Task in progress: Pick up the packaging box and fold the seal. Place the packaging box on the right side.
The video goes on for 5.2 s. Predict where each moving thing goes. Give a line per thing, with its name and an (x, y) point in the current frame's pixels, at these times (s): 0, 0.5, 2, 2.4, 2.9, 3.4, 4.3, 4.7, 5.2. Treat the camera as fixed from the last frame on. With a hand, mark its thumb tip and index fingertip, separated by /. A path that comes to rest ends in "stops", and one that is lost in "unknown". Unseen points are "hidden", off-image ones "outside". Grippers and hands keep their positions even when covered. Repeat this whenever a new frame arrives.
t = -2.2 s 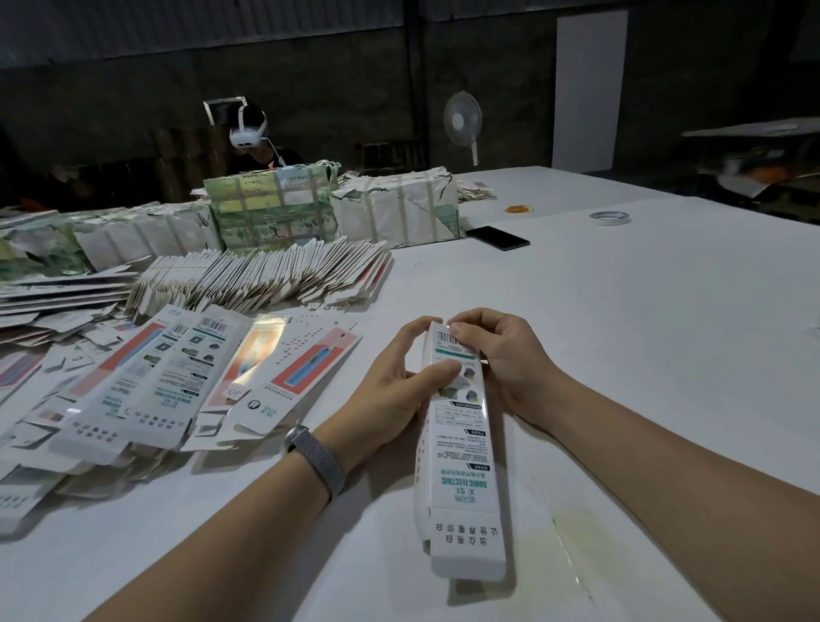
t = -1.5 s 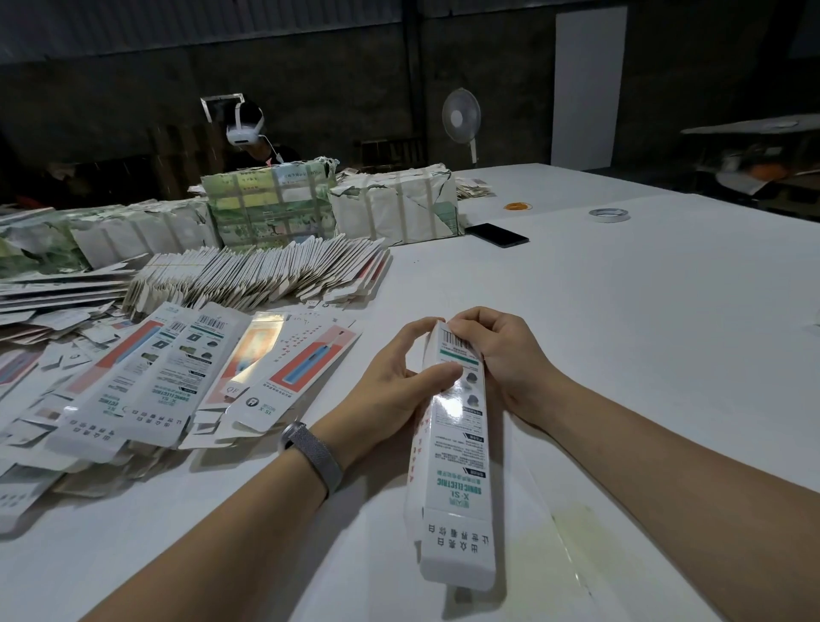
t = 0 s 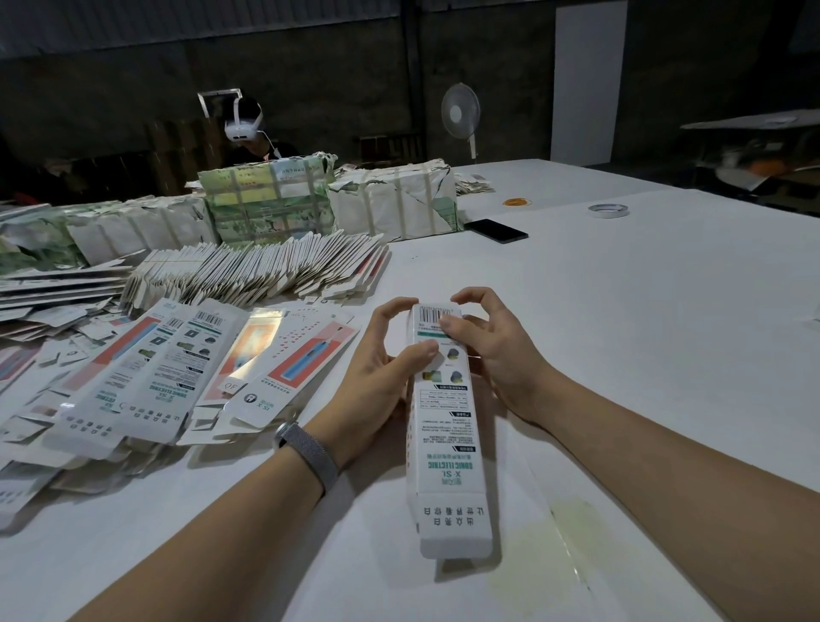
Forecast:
white toothbrush packaging box: (446, 423) (445, 424) outside outside outside hidden hidden hidden hidden
white toothbrush packaging box: (287, 372) (287, 372) (287, 372) (287, 372) (287, 372) (304, 316) (433, 342) (448, 364) (444, 366)
left hand: (437, 345)/(421, 308) (440, 345)/(422, 307) (443, 355)/(457, 336) (442, 370)/(466, 365) (390, 355)/(392, 329) (337, 344)/(339, 305) (410, 310)/(442, 318) (440, 325)/(427, 316) (433, 336)/(434, 323)
right hand: (439, 316)/(450, 305) (443, 314)/(455, 315) outside outside (414, 377)/(409, 368) (421, 364)/(408, 362) (439, 318)/(425, 294) (444, 305)/(417, 317) (451, 304)/(427, 292)

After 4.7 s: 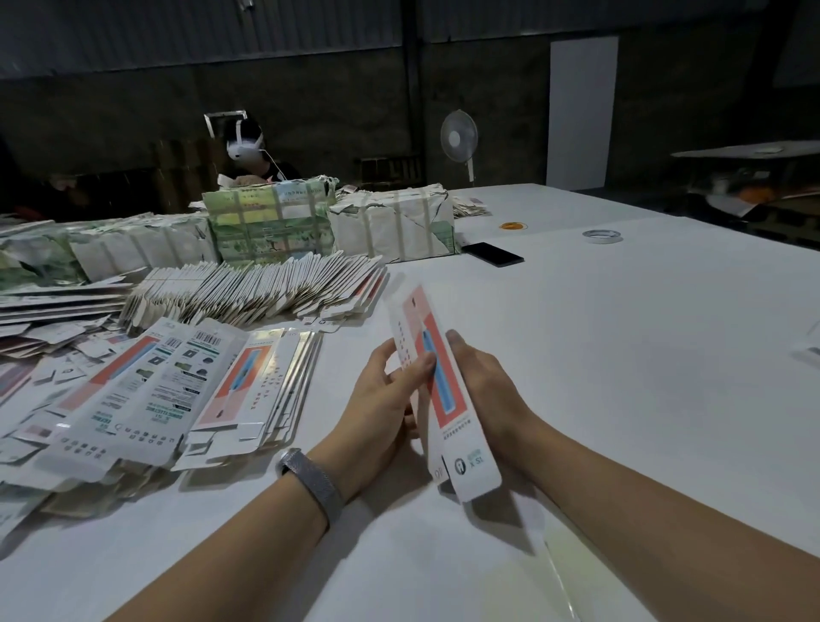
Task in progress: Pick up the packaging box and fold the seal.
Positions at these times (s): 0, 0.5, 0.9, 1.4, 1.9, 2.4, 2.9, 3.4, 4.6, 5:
white toothbrush packaging box: (443, 391) (440, 393) (432, 403) (428, 408) (451, 431) (441, 435) (444, 441) (446, 446) (449, 469) (447, 471)
left hand: (436, 351)/(424, 341) (429, 361)/(430, 348) (421, 361)/(427, 346) (396, 340)/(421, 355) (425, 356)/(423, 360) (416, 347)/(411, 336) (420, 355)/(420, 341) (431, 361)/(418, 340) (450, 378)/(439, 354) (448, 380)/(440, 354)
right hand: (440, 331)/(414, 342) (448, 330)/(424, 318) (440, 341)/(436, 316) (442, 347)/(439, 321) (443, 344)/(437, 326) (434, 343)/(434, 326) (441, 344)/(433, 339) (446, 343)/(457, 329) (448, 344)/(443, 353) (447, 343)/(442, 357)

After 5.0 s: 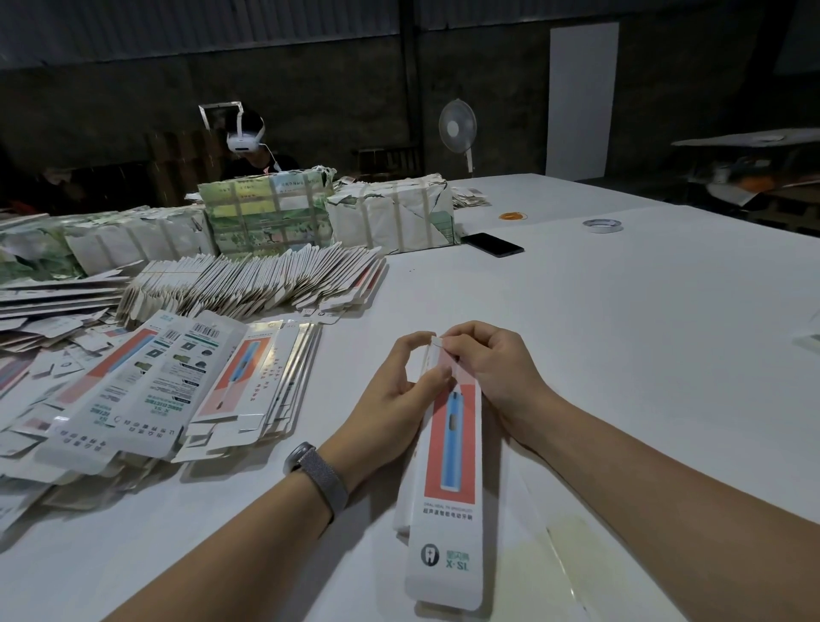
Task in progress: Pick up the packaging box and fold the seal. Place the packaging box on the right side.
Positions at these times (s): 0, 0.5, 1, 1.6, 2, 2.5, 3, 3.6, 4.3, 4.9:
white toothbrush packaging box: (448, 459) (448, 461) (449, 463) (441, 444) (442, 443) (447, 437) (437, 387) outside outside hidden
left hand: (449, 369)/(440, 344) (451, 371)/(441, 331) (448, 368)/(442, 327) (428, 351)/(422, 328) (426, 352)/(420, 328) (424, 348)/(415, 328) (397, 330)/(378, 317) (416, 371)/(405, 352) (417, 389)/(434, 377) (418, 385)/(433, 375)
right hand: (448, 332)/(442, 346) (457, 327)/(448, 338) (456, 330)/(447, 341) (445, 331)/(448, 328) (445, 330)/(453, 334) (440, 330)/(445, 325) (404, 400)/(424, 350) (772, 342)/(795, 335) (723, 328)/(715, 319) (434, 363)/(424, 373)

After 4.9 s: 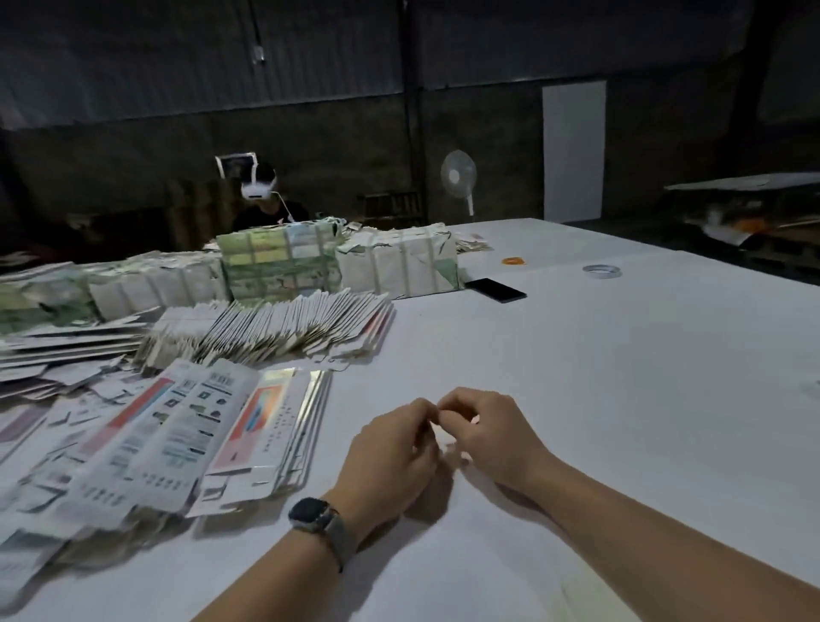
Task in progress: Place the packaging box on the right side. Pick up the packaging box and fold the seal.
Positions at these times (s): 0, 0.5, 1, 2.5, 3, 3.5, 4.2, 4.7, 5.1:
white toothbrush packaging box: (256, 430) (273, 425) (428, 356) (436, 440) (441, 464) (441, 472) (448, 492) stops
left hand: (427, 437)/(442, 427) (332, 417)/(325, 389) (413, 396)/(425, 325) (406, 379)/(427, 384) (414, 378)/(424, 394) (400, 383)/(405, 362) (423, 395)/(434, 377) (421, 391)/(426, 366) (424, 393)/(426, 368)
right hand: (443, 415)/(434, 426) (446, 415)/(433, 422) (441, 385)/(437, 363) (422, 404)/(415, 363) (428, 397)/(422, 355) (423, 405)/(430, 359) (443, 388)/(434, 386) (444, 386)/(455, 364) (443, 391)/(451, 363)

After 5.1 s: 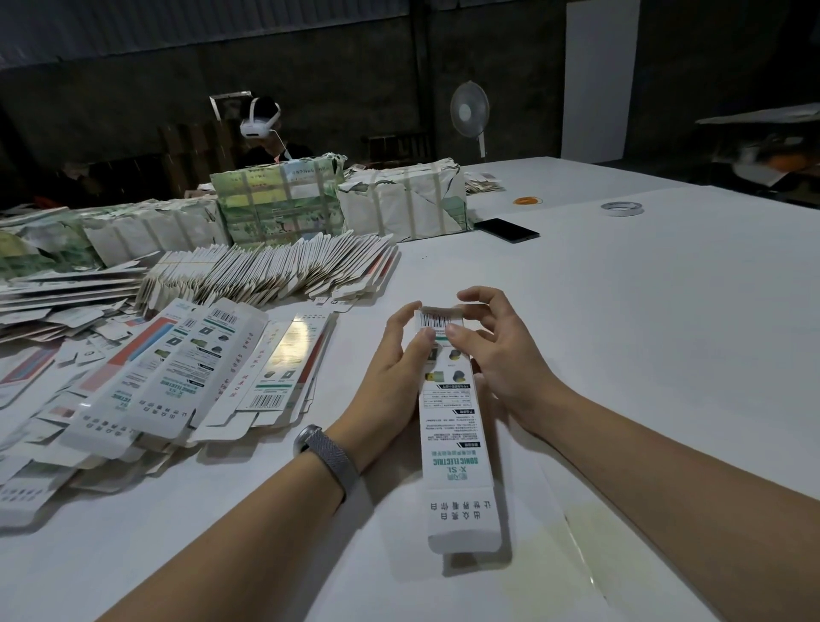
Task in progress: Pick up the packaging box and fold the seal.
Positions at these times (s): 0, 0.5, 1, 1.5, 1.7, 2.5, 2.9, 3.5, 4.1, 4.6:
white toothbrush packaging box: (452, 421) (455, 422) (458, 434) (457, 436) (458, 439) (453, 445) (443, 446) (433, 447) (444, 448) (459, 430)
left hand: (428, 327)/(430, 301) (427, 330)/(423, 317) (442, 338)/(436, 322) (444, 338)/(441, 324) (447, 342)/(445, 325) (460, 348)/(449, 310) (452, 349)/(453, 316) (441, 347)/(456, 325) (446, 345)/(449, 323) (432, 333)/(426, 313)
right hand: (449, 326)/(457, 296) (450, 327)/(447, 305) (454, 314)/(454, 327) (454, 325)/(448, 331) (446, 323)/(448, 332) (456, 319)/(448, 329) (453, 324)/(449, 329) (454, 328)/(452, 341) (457, 315)/(445, 333) (450, 322)/(456, 313)

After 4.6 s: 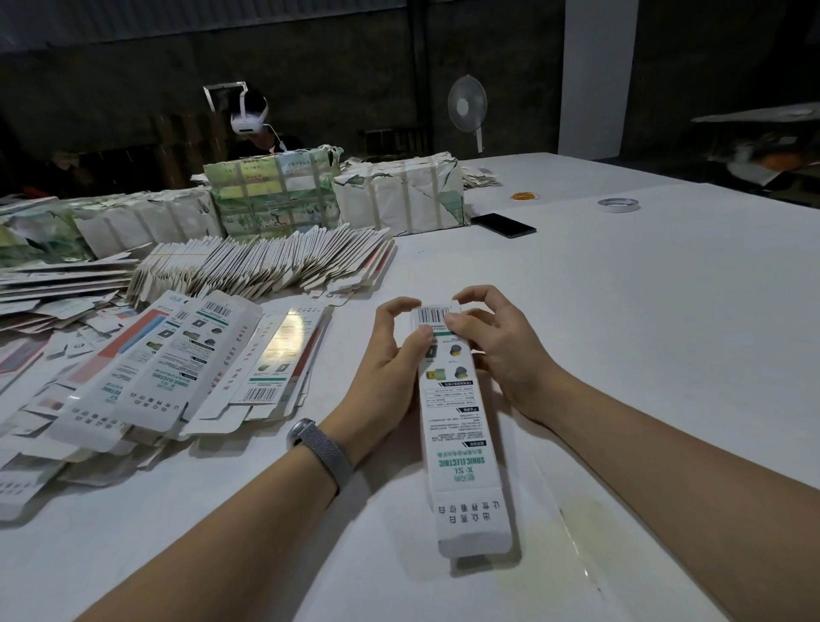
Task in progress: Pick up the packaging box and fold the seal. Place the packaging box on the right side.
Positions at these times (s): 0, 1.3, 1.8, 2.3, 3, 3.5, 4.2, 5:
white toothbrush packaging box: (456, 423) (480, 387) outside outside outside hidden hidden hidden
white toothbrush packaging box: (268, 359) (268, 359) (268, 359) (268, 359) (268, 359) (254, 356) (368, 287) (459, 365)
left hand: (428, 326)/(423, 306) (426, 312)/(394, 306) (434, 322)/(417, 304) (435, 331)/(435, 325) (443, 344)/(453, 351) (335, 357)/(328, 319) (346, 292)/(367, 253) (417, 326)/(406, 311)
right hand: (447, 316)/(453, 306) (418, 374)/(418, 304) (755, 335)/(743, 291) outside (445, 336)/(433, 326) (444, 363)/(426, 354) (436, 343)/(429, 335) (468, 303)/(451, 318)

